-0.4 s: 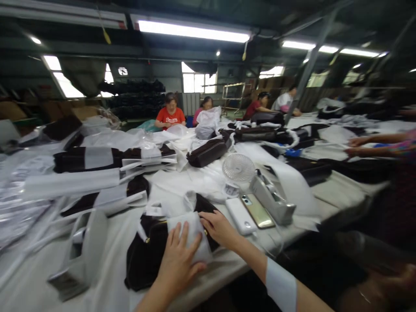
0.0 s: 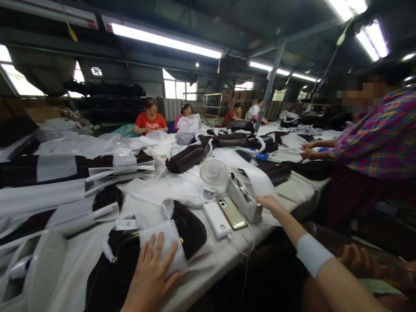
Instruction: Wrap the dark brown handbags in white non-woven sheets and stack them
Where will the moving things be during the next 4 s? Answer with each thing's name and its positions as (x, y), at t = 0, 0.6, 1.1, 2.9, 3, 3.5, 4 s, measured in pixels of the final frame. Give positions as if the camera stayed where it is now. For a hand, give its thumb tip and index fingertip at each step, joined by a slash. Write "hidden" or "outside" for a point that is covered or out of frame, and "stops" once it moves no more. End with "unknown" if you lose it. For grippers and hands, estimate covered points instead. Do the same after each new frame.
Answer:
dark brown handbag: (148, 256) (147, 257) (155, 249) (149, 254) (149, 254) (149, 253) (155, 248)
left hand: (182, 261)/(179, 235) (175, 268)/(177, 243) (178, 268)/(176, 239) (170, 266)/(178, 243) (170, 266)/(178, 243) (170, 266)/(177, 245) (175, 268)/(176, 240)
right hand: (254, 192)/(258, 199) (262, 215)/(263, 219) (256, 213)/(256, 215) unknown

